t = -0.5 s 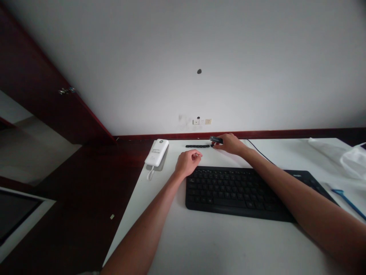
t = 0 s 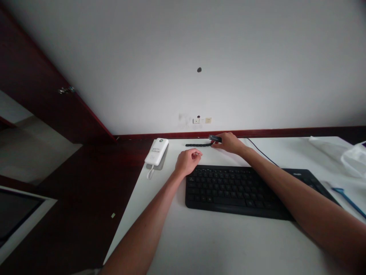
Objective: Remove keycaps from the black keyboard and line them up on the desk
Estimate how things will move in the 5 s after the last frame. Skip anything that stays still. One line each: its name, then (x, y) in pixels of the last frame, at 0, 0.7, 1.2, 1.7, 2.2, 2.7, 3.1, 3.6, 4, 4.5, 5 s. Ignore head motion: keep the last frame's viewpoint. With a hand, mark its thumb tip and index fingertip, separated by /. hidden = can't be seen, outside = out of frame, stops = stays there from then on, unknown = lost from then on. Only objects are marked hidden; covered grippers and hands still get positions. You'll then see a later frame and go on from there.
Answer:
black keycap puller tool: (216, 138) (215, 139) (217, 139) (216, 140) (215, 139) (214, 139) (214, 139) (213, 139) (214, 139) (216, 139) (250, 145)
left hand: (199, 155)/(202, 156) (199, 156)/(202, 156) (186, 150)/(183, 145) (191, 149)/(183, 147) (192, 148)/(184, 149) (192, 147)/(184, 148) (192, 147)/(184, 148) (191, 146)/(183, 148) (191, 146)/(184, 148) (192, 145)/(182, 147) (188, 143)/(184, 146)
right hand: (214, 145)/(212, 143) (213, 146)/(212, 143) (215, 145)/(215, 145) (213, 146)/(216, 145) (212, 146)/(215, 145) (212, 146)/(215, 146) (211, 146)/(215, 146) (211, 145)/(214, 145) (211, 145)/(214, 145) (213, 143)/(217, 144) (246, 140)/(236, 151)

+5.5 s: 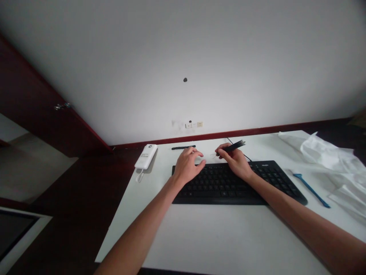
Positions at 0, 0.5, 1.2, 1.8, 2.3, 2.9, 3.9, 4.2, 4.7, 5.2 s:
black keycap puller tool: (232, 147) (231, 148) (226, 151) (226, 155) (221, 150) (221, 149) (232, 153) (232, 153) (231, 152) (227, 148)
left hand: (202, 160)/(202, 157) (206, 170)/(213, 159) (206, 169)/(210, 160) (210, 168)/(211, 165) (211, 168)/(210, 167) (210, 168)/(210, 167) (218, 174)/(217, 167) (217, 173)/(216, 167) (217, 171)/(217, 168) (216, 169)/(215, 165)
right hand: (220, 149)/(218, 151) (218, 153)/(218, 151) (215, 159)/(216, 158) (216, 167)/(212, 164) (211, 163)/(211, 161) (211, 161)/(212, 158) (223, 164)/(219, 161) (222, 165)/(219, 162) (221, 166)/(219, 162) (217, 161)/(217, 158)

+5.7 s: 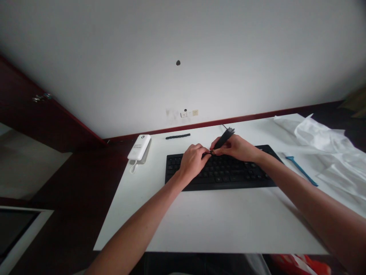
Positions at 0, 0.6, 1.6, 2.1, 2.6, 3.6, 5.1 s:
black keycap puller tool: (223, 139) (224, 136) (223, 139) (225, 135) (230, 134) (230, 137) (236, 130)
right hand: (214, 152)/(212, 149) (212, 151)/(213, 146) (212, 153)/(212, 148) (214, 149)/(215, 145) (220, 146)/(218, 143) (220, 151)/(218, 149) (223, 143)/(222, 141)

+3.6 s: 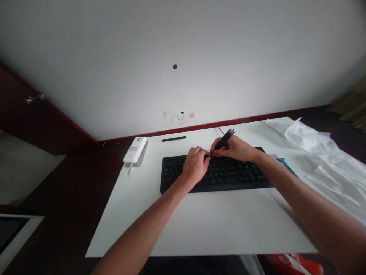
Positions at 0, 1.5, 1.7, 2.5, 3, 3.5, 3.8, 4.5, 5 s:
black keycap puller tool: (224, 140) (229, 133) (229, 135) (227, 137) (224, 135) (231, 132) (232, 134) (230, 136) (231, 140)
left hand: (209, 158)/(210, 156) (210, 157)/(209, 154) (213, 158)/(213, 154) (214, 157)/(213, 156) (214, 156)/(214, 155) (215, 157)/(214, 154) (219, 158)/(218, 155) stops
right hand: (215, 154)/(212, 152) (217, 146)/(216, 143) (218, 149)/(217, 145) (218, 153)/(216, 150) (215, 150)/(215, 147) (219, 146)/(219, 143) (223, 149)/(221, 146) (222, 152)/(221, 149) (224, 153)/(221, 151)

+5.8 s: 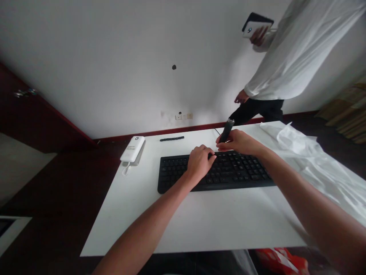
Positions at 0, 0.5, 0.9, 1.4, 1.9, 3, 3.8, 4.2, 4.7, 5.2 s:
black keycap puller tool: (226, 131) (243, 138) (239, 141) (237, 139) (236, 137) (238, 144) (245, 134) (243, 139) (244, 140) (239, 137)
left hand: (215, 156)/(214, 155) (224, 158)/(221, 155) (220, 155)/(220, 155) (220, 156)/(219, 154) (221, 156)/(219, 154) (219, 155)/(219, 154) (220, 156)/(219, 153) (226, 157)/(224, 155) stops
right hand: (217, 147)/(218, 144) (228, 146)/(227, 144) (226, 151)/(225, 150) (224, 151)/(223, 149) (222, 149)/(223, 146) (226, 155)/(224, 152) (228, 148)/(228, 145) (232, 152)/(230, 149) (231, 154)/(229, 151) (227, 151)/(227, 148)

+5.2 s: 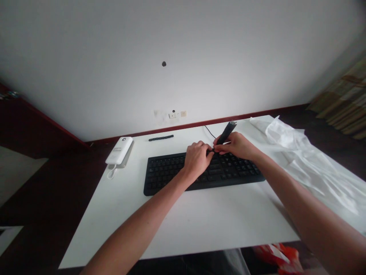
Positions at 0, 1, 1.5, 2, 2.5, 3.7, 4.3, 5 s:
black keycap puller tool: (226, 133) (233, 127) (201, 153) (145, 141) stops
black keycap: hidden hidden hidden hidden (186, 158) (179, 136) stops
left hand: (212, 152)/(211, 151) (218, 152)/(215, 134) (201, 154)/(200, 146) (145, 140)/(149, 143) (146, 141)/(150, 144) stops
right hand: (215, 149)/(215, 146) (216, 135)/(217, 134) (195, 153)/(192, 146) (188, 158)/(183, 153) (186, 157)/(183, 159) (183, 136)/(182, 134) (179, 136)/(180, 137) (178, 136)/(179, 138)

